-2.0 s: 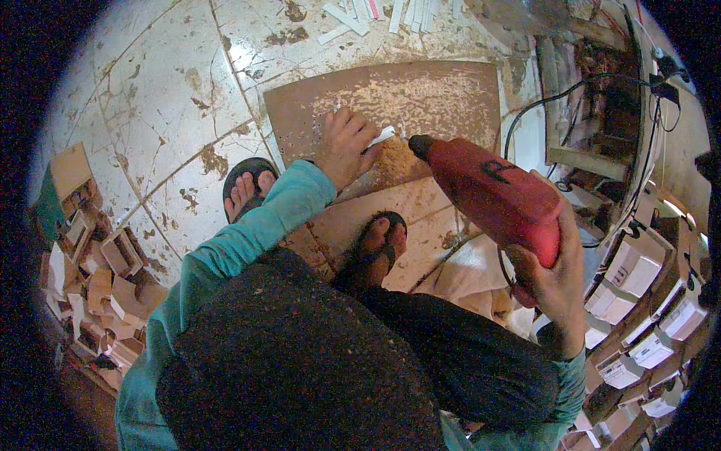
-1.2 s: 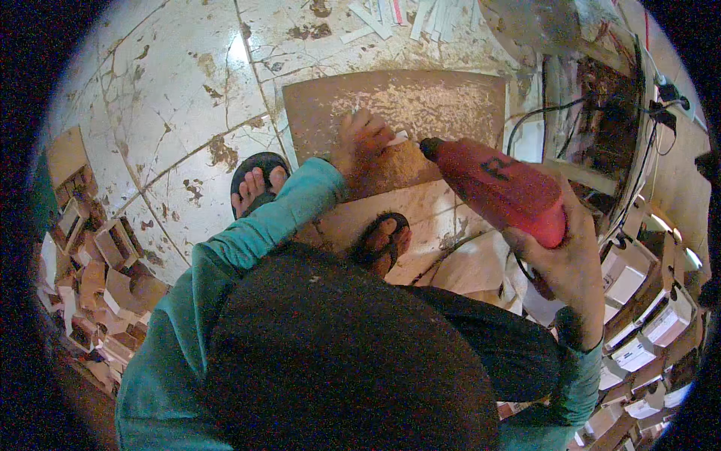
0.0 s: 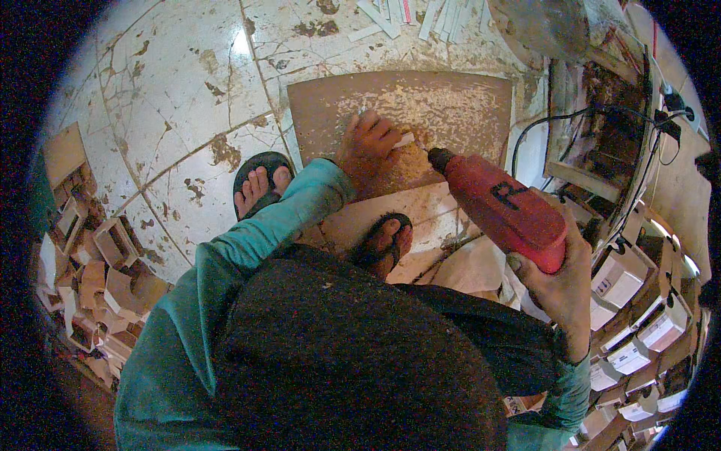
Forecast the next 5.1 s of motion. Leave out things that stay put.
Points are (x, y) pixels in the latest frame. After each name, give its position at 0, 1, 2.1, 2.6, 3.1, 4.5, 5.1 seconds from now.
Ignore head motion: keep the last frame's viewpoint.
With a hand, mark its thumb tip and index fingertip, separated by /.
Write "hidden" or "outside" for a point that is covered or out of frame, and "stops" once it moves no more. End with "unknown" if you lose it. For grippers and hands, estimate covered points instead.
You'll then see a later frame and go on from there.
red electric drill: (507, 211) (506, 208) (503, 196) (498, 202) (501, 193) (484, 189) (579, 228)
right hand: (507, 255)/(535, 194) (510, 251)/(533, 190) (505, 241)/(523, 182) (501, 246)/(521, 184) (502, 233)/(521, 176) (477, 226)/(507, 169) (582, 284)/(615, 247)

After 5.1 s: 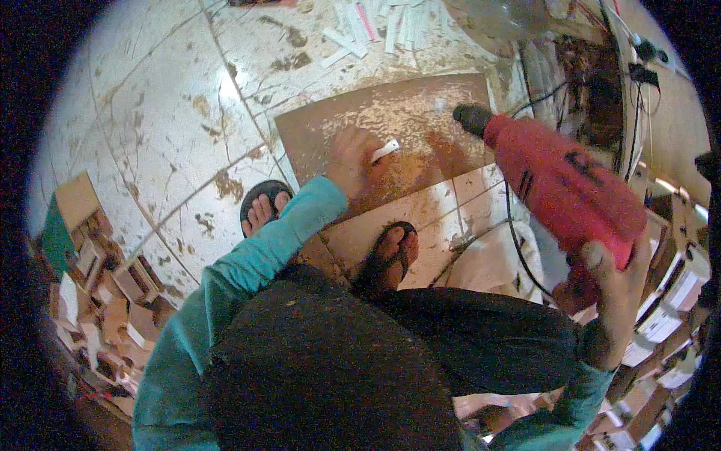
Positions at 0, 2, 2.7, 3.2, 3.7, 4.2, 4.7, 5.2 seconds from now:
red electric drill: (567, 194) (480, 175) (447, 174) (445, 170) (465, 166) stops
stack of white strips: hidden hidden (338, 16) (309, 34) (384, 181) (297, 172) (290, 144) (302, 93)
left hand: (386, 161)/(380, 148) (341, 29)/(325, 20) (340, 27)/(338, 10) (328, 19)/(321, 28) (399, 202)/(392, 201) (319, 161)/(325, 183) (304, 127)/(319, 147) (290, 56)/(324, 68)
right hand: (582, 249)/(612, 206) (505, 200)/(482, 184) (475, 197)/(447, 185) (472, 191)/(447, 180) (444, 189)/(456, 158) (373, 11)/(365, 4) outside (332, 91)/(334, 80)

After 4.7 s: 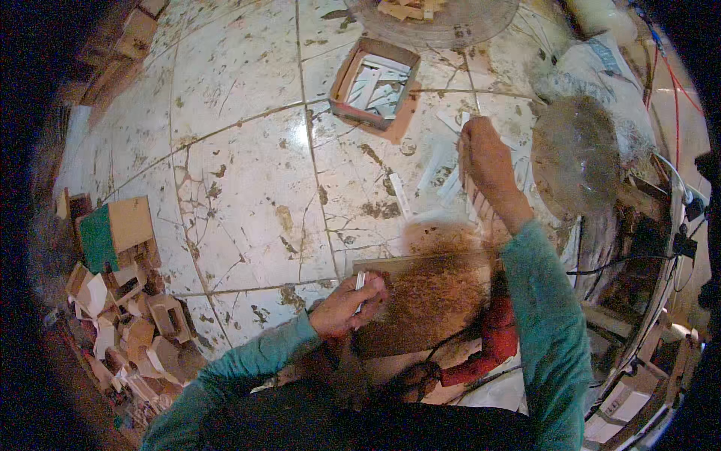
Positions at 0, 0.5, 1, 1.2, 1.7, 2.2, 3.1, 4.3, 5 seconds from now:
stack of white strips: (360, 285) (389, 266) (419, 281) (433, 288) (421, 292) (439, 293) (423, 292) stops
left hand: (377, 276)/(385, 296) (387, 225)/(414, 245) (441, 269)/(440, 295) (457, 289)/(451, 302) (438, 299)/(427, 292) (448, 307)/(461, 296) (424, 297)/(436, 281) (413, 301)/(421, 295) (413, 301)/(417, 294)
right hand: (459, 134)/(464, 128) (416, 276)/(420, 261) (419, 316)/(428, 303) (429, 316)/(442, 302) (413, 296)/(425, 277) (436, 316)/(438, 299) (426, 315)/(432, 285) (510, 343)/(520, 338) (514, 350)/(503, 330)

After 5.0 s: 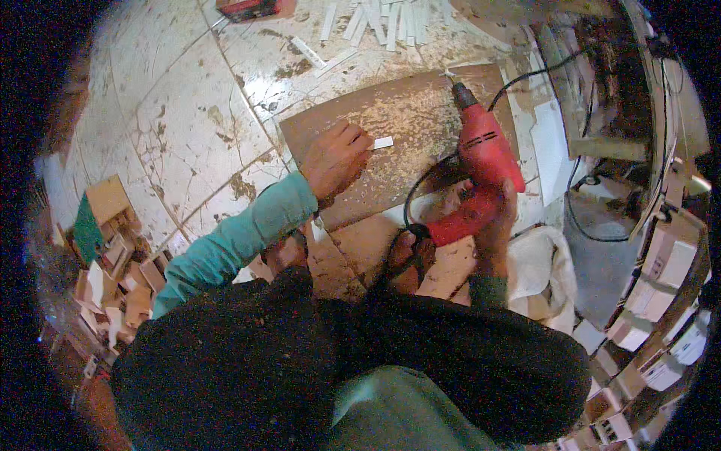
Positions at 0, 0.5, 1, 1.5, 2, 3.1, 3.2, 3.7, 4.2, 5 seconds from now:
red electric drill: (488, 158) (492, 178) (468, 166) (469, 169) (462, 167) (413, 137) (410, 140) (401, 149) (396, 146) (395, 149)
stack of white strips: (380, 143) (392, 148) (397, 149) (396, 150) (395, 149) (402, 150) stops
left hand: (366, 155)/(367, 145) (372, 158)/(375, 147) (376, 159)/(378, 150) (379, 157)/(380, 147) (376, 156)/(376, 148) (382, 153)/(383, 147) stops
right hand: (507, 184)/(488, 168) (519, 236)/(538, 167) (501, 228)/(519, 158) (499, 228)/(518, 162) (495, 230)/(512, 156) (468, 200)/(477, 124) (468, 204)/(475, 127) (452, 212)/(467, 129) (453, 208)/(464, 124) (451, 202)/(462, 117)

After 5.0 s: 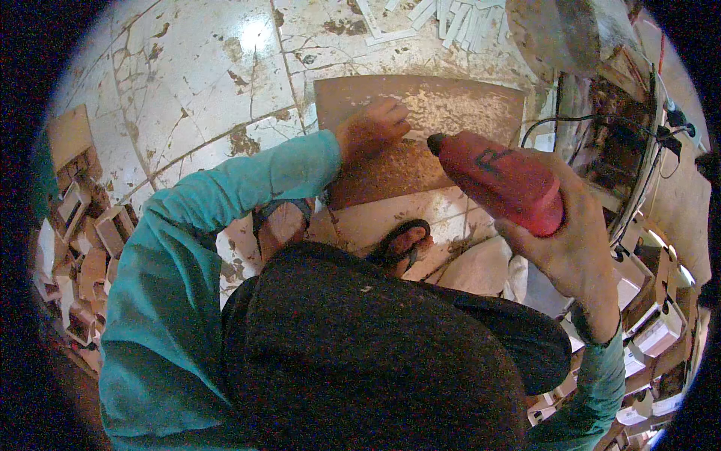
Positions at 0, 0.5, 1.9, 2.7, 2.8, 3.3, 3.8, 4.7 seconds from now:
red electric drill: (504, 183) (489, 188) (489, 205) (474, 202) (476, 202) (466, 184) (464, 181) (494, 171)
stack of white strips: (413, 135) (415, 136) outside stops
stack of white strips: hidden hidden hidden hidden hidden hidden outside (399, 98)
left hand: (395, 134)/(396, 130) (397, 136)/(399, 129) (350, 17)/(356, 6) (411, 7)/outside (400, 6)/outside (463, 8)/outside outside (407, 61)/(395, 46)
right hand: (503, 225)/(530, 159) (503, 234)/(515, 173) (507, 234)/(484, 214) (489, 232)/(469, 203) (488, 229)/(470, 198) (474, 211)/(457, 186) (461, 208)/(443, 195) (439, 86)/(433, 77)

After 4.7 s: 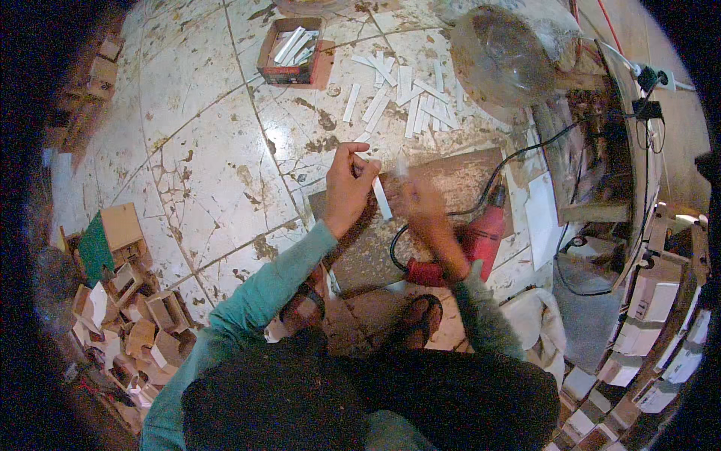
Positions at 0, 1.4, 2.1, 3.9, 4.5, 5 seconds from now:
stack of white strips: (380, 194) (323, 148) (345, 163) (335, 268) (337, 257) (335, 253)
left hand: (377, 161)/(366, 150) (322, 122)/(336, 123) (322, 127)/(352, 126) (354, 274)/(377, 259) (366, 271)/(375, 246) (321, 214)/(367, 232)
right hand: (410, 174)/(406, 166) (384, 126)/(383, 125) (370, 156)/(369, 144) (363, 255)/(342, 235) (394, 196)/(395, 190) (369, 233)/(365, 224)

